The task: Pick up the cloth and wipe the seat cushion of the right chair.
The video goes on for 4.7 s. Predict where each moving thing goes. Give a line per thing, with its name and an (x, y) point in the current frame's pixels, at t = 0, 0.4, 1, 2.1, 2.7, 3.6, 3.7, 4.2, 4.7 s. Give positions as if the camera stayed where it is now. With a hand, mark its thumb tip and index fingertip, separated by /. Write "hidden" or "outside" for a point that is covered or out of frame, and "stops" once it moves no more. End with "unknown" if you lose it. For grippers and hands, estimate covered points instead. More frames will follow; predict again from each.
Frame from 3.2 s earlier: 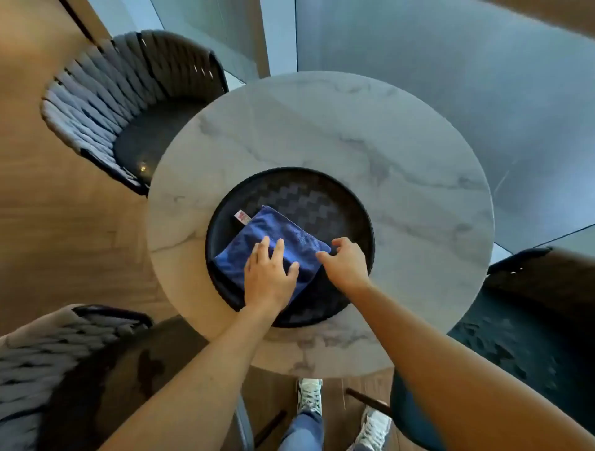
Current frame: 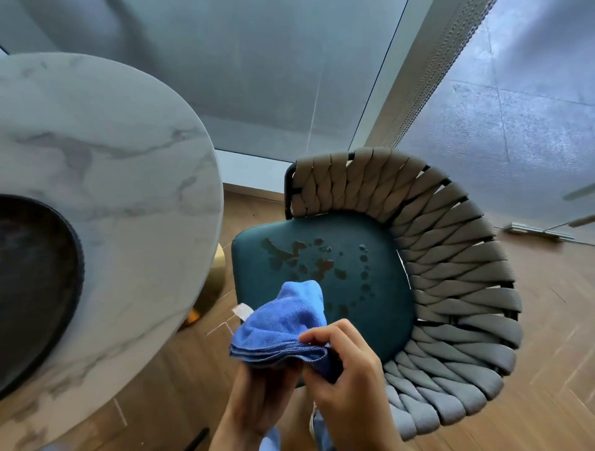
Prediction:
blue cleaning cloth: (282, 327) (310, 301) (218, 289) (265, 253) (274, 254) (296, 242) (292, 241) (296, 240) (313, 234)
right hand: (309, 364)/(298, 342) (344, 381)/(323, 360) (339, 286)/(341, 274) (334, 244)/(337, 230) (335, 242)/(337, 231) (372, 240)/(375, 228) (387, 251)/(389, 240) (379, 267)/(383, 251) (378, 263)/(383, 250)

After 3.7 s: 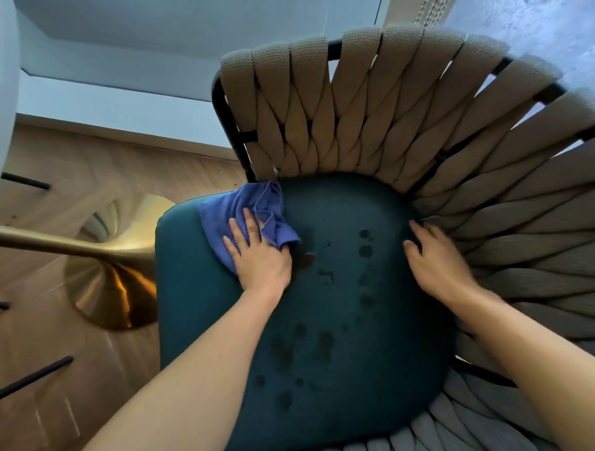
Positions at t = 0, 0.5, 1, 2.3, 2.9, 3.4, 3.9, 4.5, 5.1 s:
blue cleaning cloth: (247, 221) (254, 220) (283, 210) (320, 227) (232, 216) (83, 297) (117, 340) (189, 287) (225, 273)
left hand: (278, 238)/(251, 209) (286, 235)/(255, 211) (317, 226)/(290, 197) (315, 264)/(324, 225) (236, 251)/(231, 216) (42, 295)/(81, 266) (92, 332)/(106, 323) (214, 311)/(186, 281) (266, 275)/(233, 254)
right hand: (405, 241)/(412, 221) (391, 268)/(401, 240) (390, 261)/(400, 238) (397, 264)/(399, 239) (391, 274)/(405, 251) (383, 291)/(396, 271) (379, 289)/(394, 271) (379, 293)/(394, 270) (383, 310)/(395, 280)

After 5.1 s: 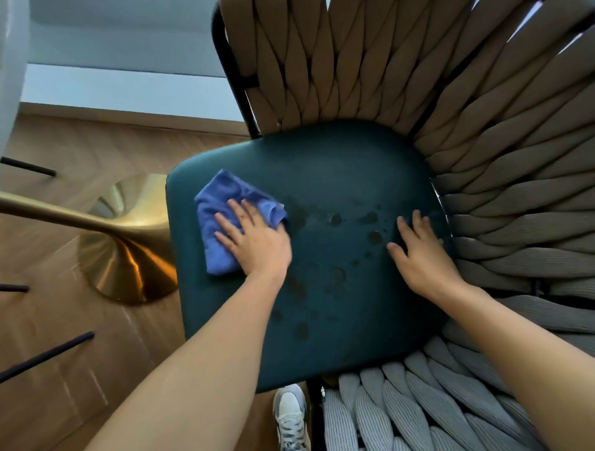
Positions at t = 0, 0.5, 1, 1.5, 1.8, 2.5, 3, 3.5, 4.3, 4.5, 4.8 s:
blue cleaning cloth: (236, 219) (266, 207) (301, 203) (325, 194) (304, 197) (380, 199) (395, 196) (321, 189) (195, 261) (197, 289) (240, 278)
left hand: (275, 220)/(242, 201) (302, 219)/(276, 193) (336, 221)/(312, 191) (355, 222)/(340, 187) (322, 228)/(313, 193) (401, 239)/(402, 199) (418, 240)/(419, 201) (339, 222)/(335, 187) (222, 300)/(198, 274) (244, 292)/(213, 276) (269, 318)/(255, 280)
right hand: (391, 242)/(401, 215) (391, 240)/(401, 214) (397, 242)/(406, 215) (396, 240)/(404, 216) (400, 237)/(405, 215) (445, 220)/(456, 211) (468, 207)/(451, 226) (424, 241)/(419, 224) (383, 257)/(386, 230) (374, 261)/(377, 235) (370, 268)/(375, 245)

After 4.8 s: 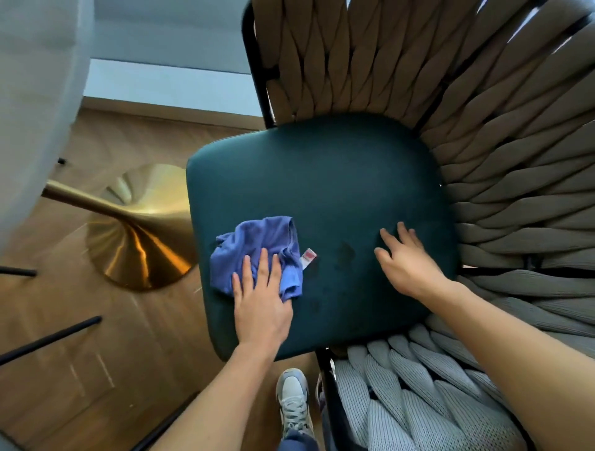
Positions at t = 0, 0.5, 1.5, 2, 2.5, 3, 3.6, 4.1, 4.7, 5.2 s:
blue cleaning cloth: (258, 256) (241, 263) (276, 255) (306, 248) (338, 247) (348, 249) (288, 247) (237, 266) (234, 304) (224, 389)
left hand: (284, 293)/(271, 257) (267, 303)/(259, 270) (291, 294)/(292, 259) (316, 290)/(318, 255) (341, 289)/(353, 257) (335, 290)/(361, 264) (317, 286)/(319, 247) (268, 309)/(268, 270) (277, 345)/(271, 303) (220, 393)/(238, 386)
right hand: (379, 246)/(383, 227) (374, 256)/(382, 234) (387, 250)/(383, 236) (392, 235)/(388, 231) (444, 225)/(441, 234) (430, 233)/(429, 234) (372, 246)/(374, 247) (331, 254)/(337, 243) (312, 269)/(318, 261) (272, 316)/(280, 302)

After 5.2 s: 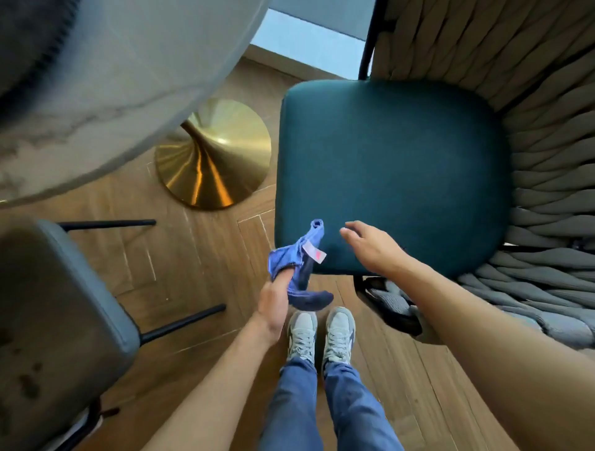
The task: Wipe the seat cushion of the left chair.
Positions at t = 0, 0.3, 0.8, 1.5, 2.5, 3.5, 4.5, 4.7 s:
blue cleaning cloth: (299, 266) (242, 295) (25, 402) outside outside outside outside outside
left hand: (295, 269)/(311, 267) (195, 290)/(238, 275) outside outside outside outside outside outside
right hand: (343, 229)/(345, 225) (265, 242)/(258, 271) (64, 336)/(86, 348) outside outside/(5, 279) outside/(10, 280) outside/(11, 271) (18, 294)/(29, 263)

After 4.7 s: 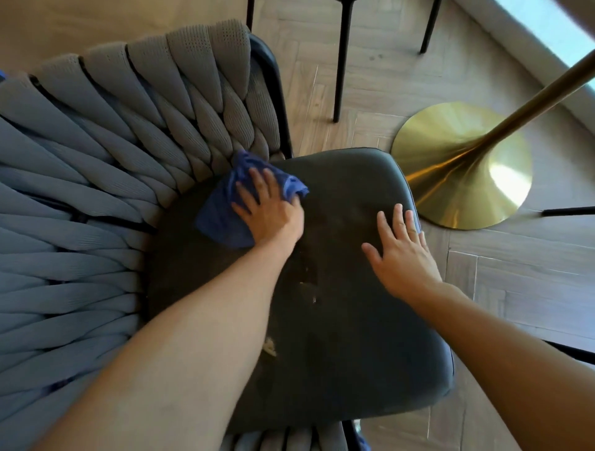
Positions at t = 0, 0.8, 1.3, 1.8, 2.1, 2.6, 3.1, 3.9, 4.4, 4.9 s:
blue cleaning cloth: (247, 200) (267, 205) (274, 202) (308, 196) (316, 218) (157, 243) (174, 316) (231, 278) (267, 276) (273, 296)
left hand: (295, 196)/(267, 169) (297, 227)/(281, 189) (292, 230)/(286, 190) (340, 219)/(328, 180) (332, 254)/(339, 213) (146, 253)/(155, 238) (214, 295)/(188, 284) (266, 308)/(255, 269) (295, 311)/(290, 268) (298, 331)/(290, 287)
right hand: (366, 240)/(382, 207) (374, 236)/(381, 207) (376, 234)/(381, 208) (399, 218)/(410, 193) (375, 224)/(388, 197) (347, 251)/(357, 225) (344, 263)/(355, 238) (343, 265)/(351, 241) (344, 265)/(353, 241) (357, 272)/(364, 247)

